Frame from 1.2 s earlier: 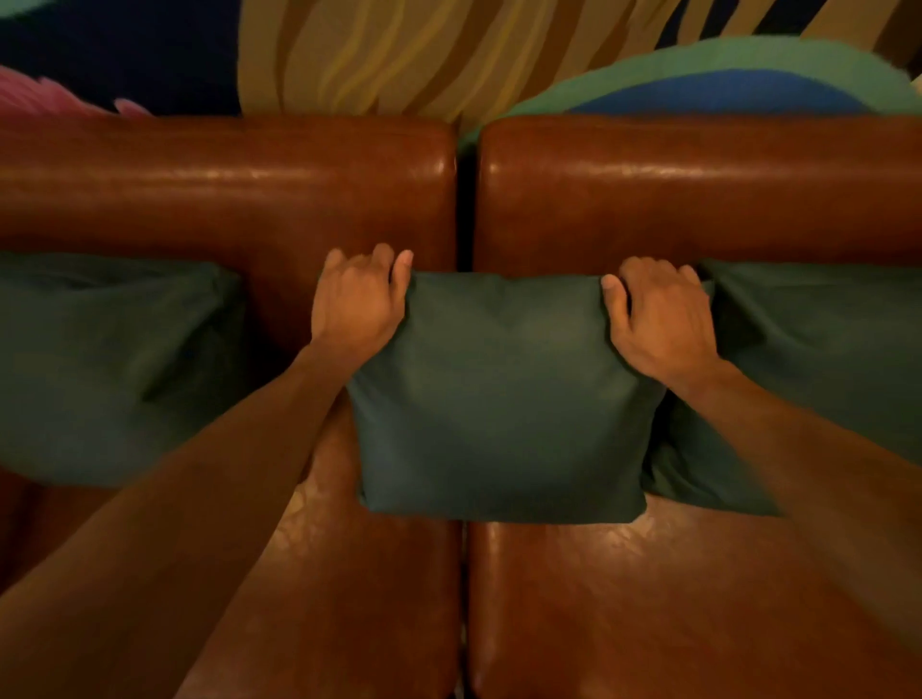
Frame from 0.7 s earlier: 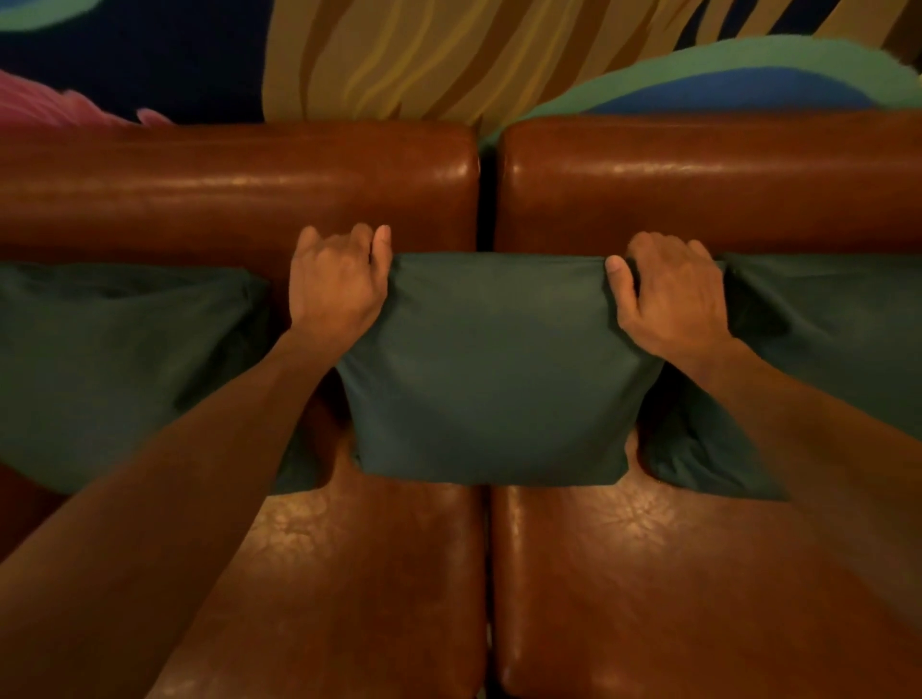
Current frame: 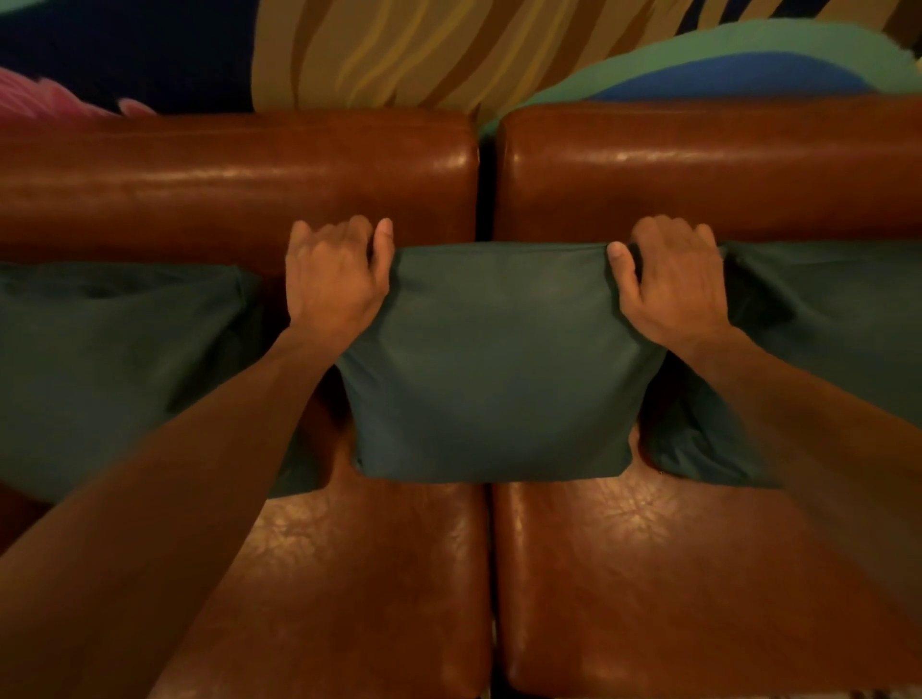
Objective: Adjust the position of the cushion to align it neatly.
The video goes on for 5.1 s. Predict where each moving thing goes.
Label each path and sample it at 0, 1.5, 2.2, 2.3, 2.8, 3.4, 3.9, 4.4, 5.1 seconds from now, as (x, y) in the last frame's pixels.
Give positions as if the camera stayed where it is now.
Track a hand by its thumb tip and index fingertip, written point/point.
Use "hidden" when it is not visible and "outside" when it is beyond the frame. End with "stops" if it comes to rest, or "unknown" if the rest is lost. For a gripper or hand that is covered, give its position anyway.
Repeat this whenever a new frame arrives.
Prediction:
dark green cushion: (494, 360) (500, 362) (450, 361) stops
dark green cushion: (824, 346) (824, 346) (824, 346) (824, 346) (851, 361) (843, 366) (869, 348) (883, 346) (856, 332)
left hand: (377, 217)/(358, 255) (448, 318)/(421, 256) (848, 285)/(827, 293) (853, 271)/(833, 273) (868, 248)/(818, 247) (876, 249)/(822, 260) (916, 235)/(858, 250) outside (896, 262)/(865, 207)
right hand: (624, 235)/(644, 251) (615, 311)/(627, 258) outside outside outside outside outside outside outside

